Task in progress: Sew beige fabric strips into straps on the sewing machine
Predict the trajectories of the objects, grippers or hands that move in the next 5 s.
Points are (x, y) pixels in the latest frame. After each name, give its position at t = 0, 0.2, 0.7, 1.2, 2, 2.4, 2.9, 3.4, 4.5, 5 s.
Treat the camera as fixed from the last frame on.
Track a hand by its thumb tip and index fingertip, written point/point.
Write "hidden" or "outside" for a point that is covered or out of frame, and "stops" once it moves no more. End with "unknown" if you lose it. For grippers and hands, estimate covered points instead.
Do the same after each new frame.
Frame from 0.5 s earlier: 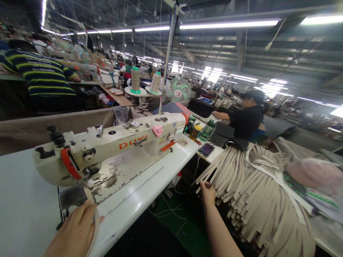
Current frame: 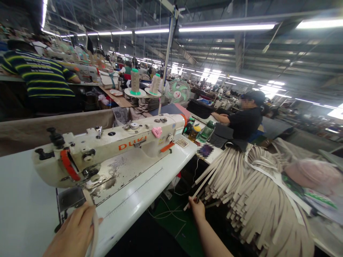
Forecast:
small dark thread snips: (195, 200) (189, 207) (181, 212) (187, 197) (183, 186) (168, 190) (156, 199) (151, 205) (111, 218) (109, 209)
beige fabric strap: (95, 228) (98, 229) (99, 230) (100, 229) (93, 202) (83, 193) (73, 178) (63, 162) hidden (66, 154)
beige fabric strap: (210, 175) (205, 182) (204, 182) (205, 173) (191, 171) (179, 175) (157, 186) (142, 193) (90, 218) (91, 211)
left hand: (93, 217)/(96, 210) (89, 223)/(97, 213) (79, 227)/(93, 209) (81, 225)/(93, 208) (81, 223)/(98, 204) (90, 215)/(98, 203) (78, 218)/(93, 199) (78, 206)/(90, 194) unknown
right hand: (189, 195)/(189, 199) (183, 201)/(182, 206) (176, 204)/(177, 209) (182, 189)/(181, 195) (175, 181)/(173, 184) (157, 190)/(158, 184) (147, 206)/(146, 200) (140, 212)/(140, 204) (96, 224)/(94, 209) (94, 216)/(94, 204)

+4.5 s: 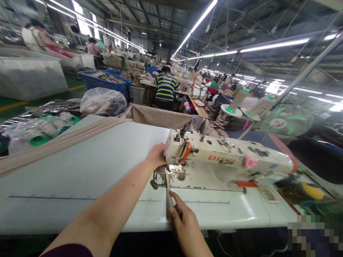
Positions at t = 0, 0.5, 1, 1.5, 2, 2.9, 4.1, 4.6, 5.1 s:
small dark thread snips: (178, 211) (177, 201) (175, 198) (174, 196) (153, 184) (138, 184) (171, 197) stops
beige fabric strap: hidden (166, 139) (159, 140) (150, 141) (132, 154) (108, 171) hidden outside outside
beige fabric strap: (169, 196) (169, 191) (169, 189) (168, 183) (166, 180) (166, 183) (166, 176) stops
right hand: (170, 205)/(169, 191) (170, 197)/(169, 186) (170, 194)/(169, 183) (169, 191)/(166, 189) (155, 183)/(149, 189) (138, 181)/(136, 191) (171, 193)/(170, 180) stops

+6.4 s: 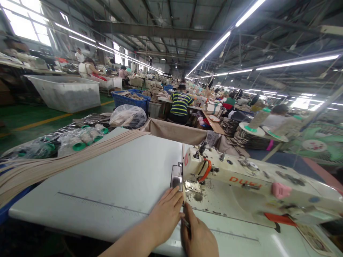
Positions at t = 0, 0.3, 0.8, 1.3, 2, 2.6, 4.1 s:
small dark thread snips: (186, 223) (186, 223) (186, 221) (186, 221) (194, 226) stops
beige fabric strap: (184, 194) (184, 194) (184, 194) (184, 193) (184, 190) (185, 174) (176, 159)
left hand: (184, 212)/(187, 195) (185, 213)/(187, 195) (185, 214)/(186, 195) (185, 215)/(187, 195) (185, 211)/(185, 193) (183, 200)/(185, 188) (179, 181)/(179, 183)
right hand: (189, 221)/(186, 203) (189, 221)/(186, 203) (188, 222)/(186, 203) (188, 222)/(186, 204) (191, 220)/(188, 211) (193, 223)/(187, 215) (194, 228)/(188, 220)

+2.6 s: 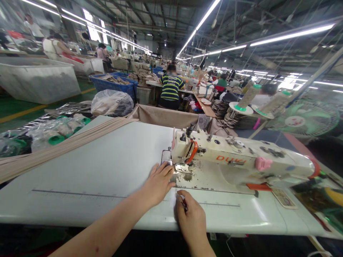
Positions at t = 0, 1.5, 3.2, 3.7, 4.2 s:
small dark thread snips: (184, 203) (184, 204) (223, 239) outside outside
beige fabric strap: (174, 157) (164, 143) (147, 178) (128, 185) (138, 174)
left hand: (173, 181)/(176, 170) (169, 165)/(169, 166) (180, 205)/(179, 184) (175, 194)/(177, 192) (172, 194)/(173, 193)
right hand: (182, 200)/(177, 194) (184, 204)/(178, 198) (210, 222)/(204, 220) outside outside

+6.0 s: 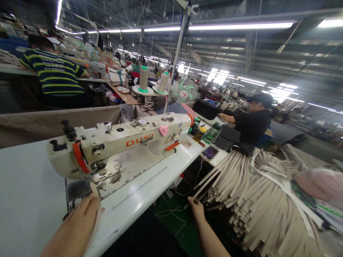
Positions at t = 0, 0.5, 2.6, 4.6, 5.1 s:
small dark thread snips: (195, 201) (181, 209) (188, 191) (122, 216) (117, 212)
beige fabric strap: (99, 218) (103, 226) (91, 185) (78, 146) (74, 146)
beige fabric strap: (209, 179) (204, 183) (194, 178) (106, 210) (103, 207)
left hand: (96, 210)/(102, 202) (87, 215)/(100, 201) (89, 209)/(103, 193) (93, 166)/(85, 153) unknown
right hand: (192, 192)/(190, 197) (179, 199)/(179, 204) (186, 178)/(184, 179) (108, 221)/(108, 204) (103, 217)/(104, 203)

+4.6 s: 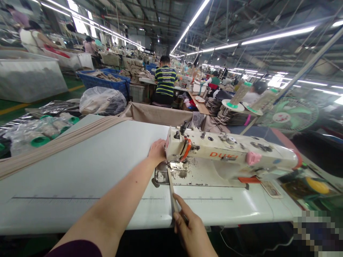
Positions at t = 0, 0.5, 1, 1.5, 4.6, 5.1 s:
small dark thread snips: (184, 216) (180, 209) (179, 206) (180, 202) (170, 193) (171, 196)
beige fabric strap: (168, 137) (167, 136) (166, 135) (150, 138) (2, 158) hidden
beige fabric strap: (174, 198) (172, 194) (172, 193) (172, 185) (169, 172) (170, 175)
right hand: (175, 210)/(174, 195) (172, 204)/(172, 191) (173, 203)/(172, 188) (175, 197)/(172, 190) (173, 192)/(172, 178) (174, 197)/(171, 179)

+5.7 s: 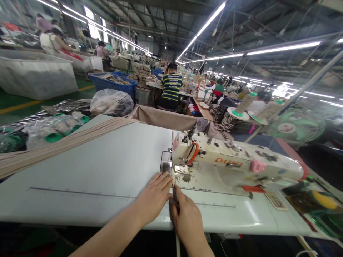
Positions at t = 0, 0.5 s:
small dark thread snips: (175, 202) (190, 201)
left hand: (170, 192)/(175, 180) (176, 201)/(175, 179)
right hand: (176, 200)/(175, 185) (187, 197)/(187, 187)

